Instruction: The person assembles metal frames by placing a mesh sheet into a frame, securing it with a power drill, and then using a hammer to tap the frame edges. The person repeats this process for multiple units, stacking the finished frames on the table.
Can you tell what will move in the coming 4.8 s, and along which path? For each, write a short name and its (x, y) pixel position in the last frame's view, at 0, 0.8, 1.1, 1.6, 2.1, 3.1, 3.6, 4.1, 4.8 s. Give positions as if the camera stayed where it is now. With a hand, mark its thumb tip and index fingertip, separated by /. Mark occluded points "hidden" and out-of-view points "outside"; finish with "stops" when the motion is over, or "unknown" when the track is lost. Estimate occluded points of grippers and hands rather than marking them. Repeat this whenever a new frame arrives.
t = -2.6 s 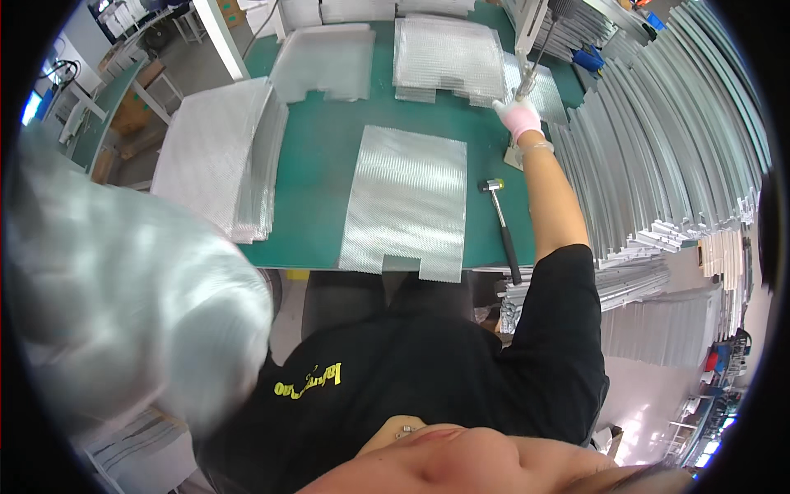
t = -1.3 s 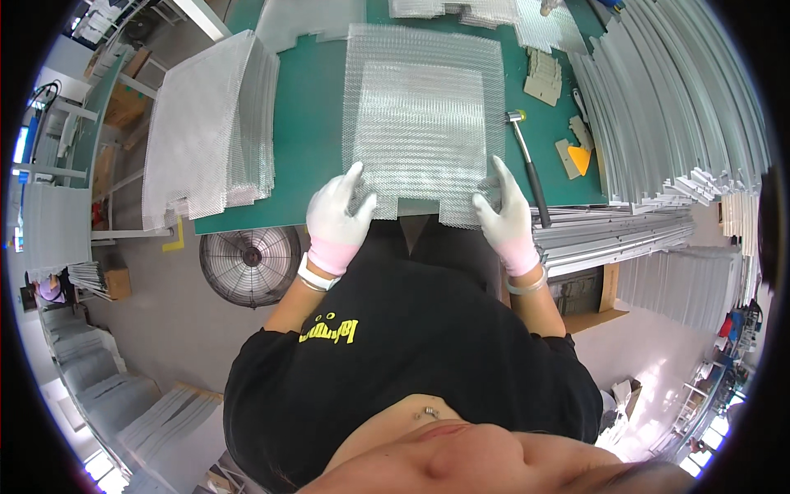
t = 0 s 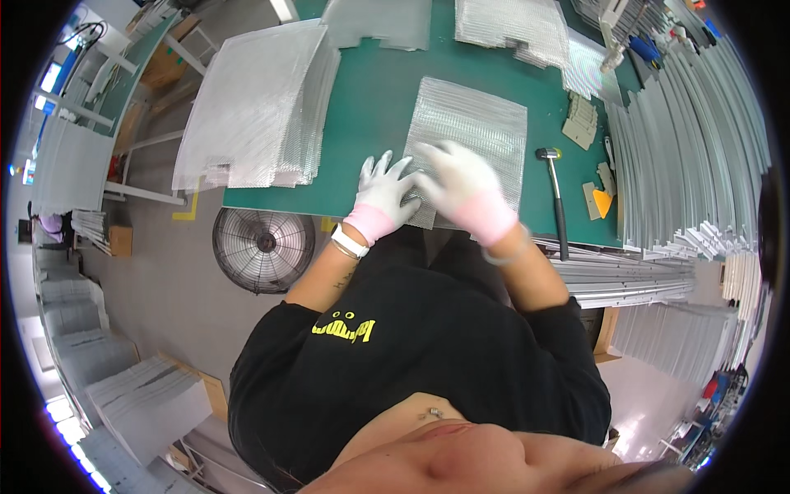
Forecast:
notched metal mesh sheet: (467, 146) (378, 115) (472, 132) (461, 160) (459, 159) stops
coarse notched metal mesh sheet: (590, 67) (590, 67) (590, 67) (590, 67) (590, 67) (590, 67) (597, 68) (589, 69) (579, 50)
left hand: (415, 195)/(419, 163) (321, 177)/(330, 149) (406, 202)/(373, 149) (413, 212)/(398, 171) (408, 212)/(396, 174) (411, 208)/(396, 163) (412, 207)/(399, 162) (410, 205)/(397, 162) (405, 202)/(399, 153)
right hand: (421, 179)/(422, 147) (493, 168)/(499, 145) (511, 222)/(522, 194) (497, 219)/(507, 195) (496, 222)/(504, 198) (562, 80)/(573, 82) (570, 77)/(583, 81) (572, 49)/(584, 56) (558, 96)/(561, 77)

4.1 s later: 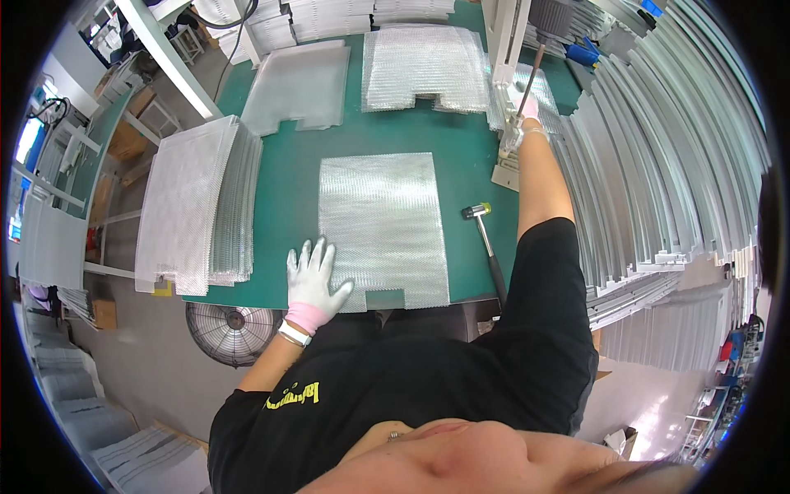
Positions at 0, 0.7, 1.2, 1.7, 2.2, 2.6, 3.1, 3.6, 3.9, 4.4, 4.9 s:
coarse notched metal mesh sheet: (526, 99) (487, 98) (340, 204) (382, 217) (383, 229) (384, 231) (382, 249) (384, 246) (386, 242) (382, 242) (389, 246)
olive-gray plastic latch plate: hidden hidden hidden hidden hidden (512, 171) (520, 189) (389, 329) (386, 322) (384, 322) (405, 318)
left hand: (347, 284)/(329, 244) (342, 282)/(329, 236) (298, 256)/(284, 228) (354, 266)/(325, 220) (355, 267)/(330, 226) (352, 266)/(349, 221) (371, 355)/(376, 347) (364, 312)/(372, 311) (374, 315)/(380, 317) (372, 315)/(387, 316) (403, 292)/(421, 261)
right hand: (505, 82)/(521, 84) (471, 155)/(474, 132) (438, 360)/(417, 344) (430, 264)/(456, 218) (428, 266)/(444, 231) (493, 200)/(493, 182) (514, 199)/(525, 190) (396, 327)/(387, 317) (395, 318)/(392, 311) (417, 311)/(413, 310) (419, 313)/(406, 307)

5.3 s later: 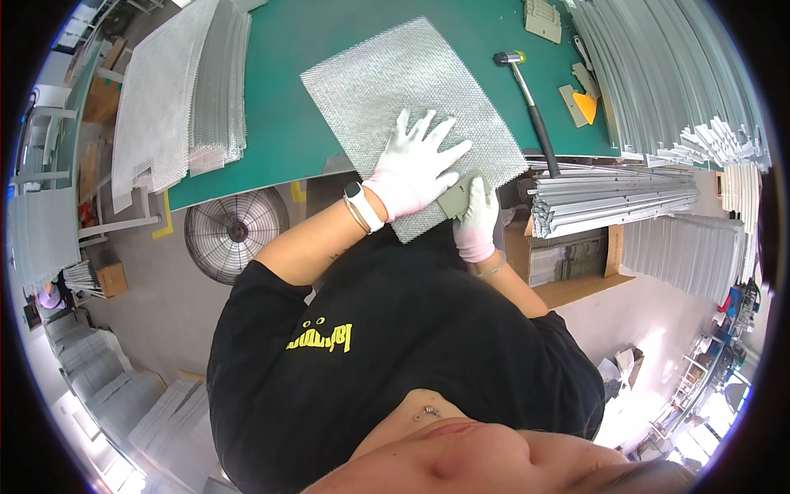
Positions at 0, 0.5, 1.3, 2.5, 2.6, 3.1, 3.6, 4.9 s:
coarse notched metal mesh sheet: (413, 117) (414, 119) (419, 109) (422, 75) (422, 75) (422, 75) (422, 75) (430, 65)
olive-gray plastic latch plate: (460, 196) (460, 196) (454, 182) (428, 143) stops
bendable aluminum frame strip: hidden hidden hidden (385, 281) (402, 293) (415, 273) (448, 274) (453, 282)
left hand: (452, 175)/(467, 141) (451, 178)/(467, 145) (442, 159)/(461, 133) (158, 197)/(204, 201) (208, 171)/(249, 181) (412, 184)/(404, 156) (461, 92)/(471, 93) (450, 82)/(455, 80)
right hand: (472, 183)/(467, 174) (457, 195)/(471, 177) (452, 172)/(438, 170) (690, 228)/(680, 218) (711, 222)/(700, 222) (489, 105)/(477, 108) (487, 161)/(488, 128) (466, 180)/(472, 141)

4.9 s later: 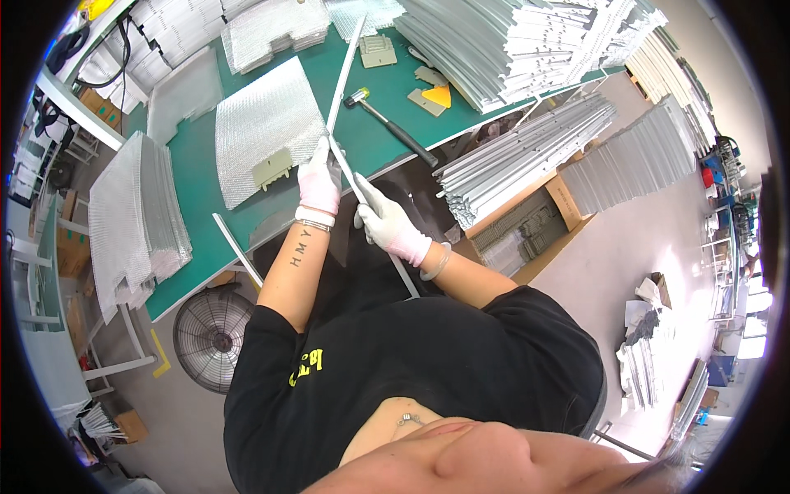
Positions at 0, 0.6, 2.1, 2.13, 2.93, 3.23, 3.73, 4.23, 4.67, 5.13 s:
coarse notched metal mesh sheet: (268, 131) (259, 133) outside outside (158, 10) (150, 21) (173, 65) (230, 108) (176, 113) (208, 185)
olive-gray plastic latch plate: (272, 167) (272, 167) (192, 90) (202, 86) (234, 120) (232, 117) (259, 153) (285, 179) (253, 179) (219, 163)
bendable aluminum frame strip: (401, 300) (386, 300) (283, 190) (284, 185) (270, 182) (265, 180) (274, 181) (295, 188) (267, 188) (241, 170)
left hand: (322, 140)/(328, 137) (317, 186)/(318, 170) (122, 158)/(124, 133) (136, 140)/(134, 123) (155, 139)/(147, 117) (160, 134)/(152, 116) (203, 165)/(196, 151) (240, 191)/(235, 176) (171, 163)/(160, 149) (178, 308)/(206, 270)
right hand: (363, 208)/(357, 176) (326, 131)/(331, 136) (281, 40)/(304, 38) (287, 42)/(307, 37) (318, 39)/(312, 21) (315, 30)/(319, 11) (338, 91)/(333, 64) (337, 139)/(340, 116) (334, 54)/(330, 42) (385, 173)/(385, 167)

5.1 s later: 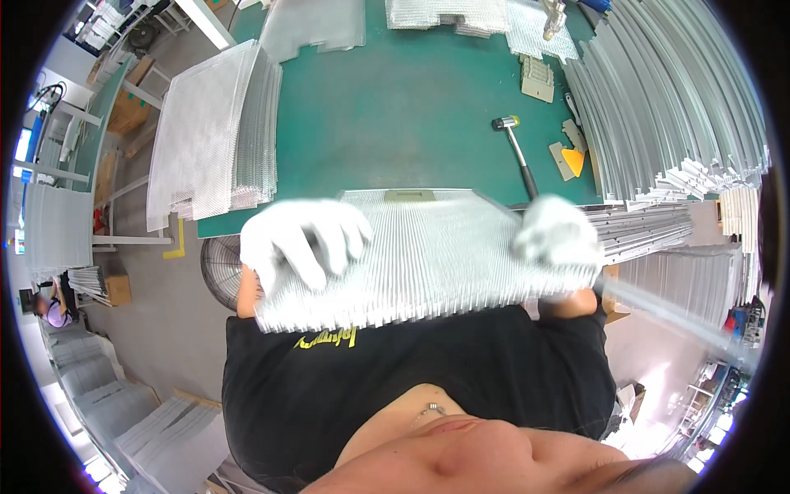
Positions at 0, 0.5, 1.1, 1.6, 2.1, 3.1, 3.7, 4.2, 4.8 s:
coarse notched metal mesh sheet: (420, 253) (418, 292) (407, 107) (432, 196) (430, 280) (436, 264) (427, 233) (440, 105) (438, 123)
olive-gray plastic latch plate: (410, 196) (417, 200) (408, 181) (408, 186) (408, 190) hidden (391, 194) (406, 179) (396, 189)
bendable aluminum frame strip: (410, 190) (417, 188) (407, 189) (418, 164) (408, 180) (409, 194) (389, 190) (409, 184) (398, 193)
left hand: (275, 298)/(328, 277) (398, 229)/(404, 207) (314, 72)/(300, 71) (304, 236)/(328, 219) (353, 213)/(369, 196) (456, 187)/(464, 177) (375, 189)/(409, 181) (344, 102)/(338, 90) (344, 128)/(342, 108)
right hand: (537, 266)/(540, 261) (517, 327)/(528, 315) (437, 173)/(513, 136) (562, 177)/(555, 164) (540, 311)/(545, 299) (553, 294)/(552, 278) (563, 236)/(561, 219) (461, 171)/(478, 145) (550, 85)/(548, 74)

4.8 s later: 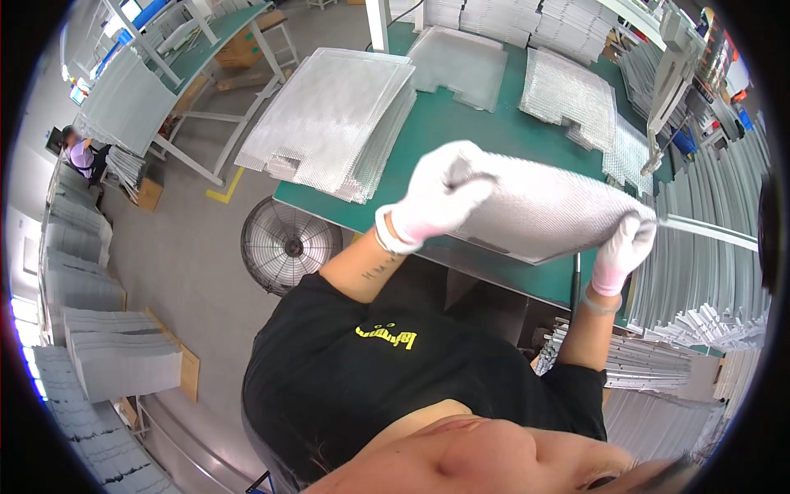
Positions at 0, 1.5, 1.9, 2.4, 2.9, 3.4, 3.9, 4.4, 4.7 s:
coarse notched metal mesh sheet: (543, 210) (525, 197) (523, 196) (521, 206) (521, 209) (543, 148) (518, 179) (521, 177) (514, 171)
olive-gray plastic latch plate: (489, 246) (487, 247) (487, 248) (490, 248) (487, 245) (488, 199) (459, 141) stops
bendable aluminum frame strip: (489, 249) (484, 251) (484, 252) (487, 252) (484, 249) (484, 203) (448, 129) stops
black-handled hammer with yellow tip: (576, 266) (576, 266) (576, 266) (576, 266) (576, 266) (573, 270) (602, 298) (565, 263) (651, 274)
left hand: (479, 179)/(487, 164) (474, 126)/(456, 95) (461, 124)/(457, 99) (461, 126)/(463, 102) (462, 141)/(464, 120) (522, 77)/(535, 48) (585, 206)/(596, 198) (584, 202)/(588, 191) (597, 222)/(597, 197)
right hand: (629, 213)/(631, 205) (588, 197)/(561, 150) (583, 193)/(563, 154) (533, 157)/(536, 138) (500, 165)/(512, 142) (566, 284)/(586, 270) (596, 304)/(589, 292) (563, 279)/(551, 270) (638, 292)/(648, 269)

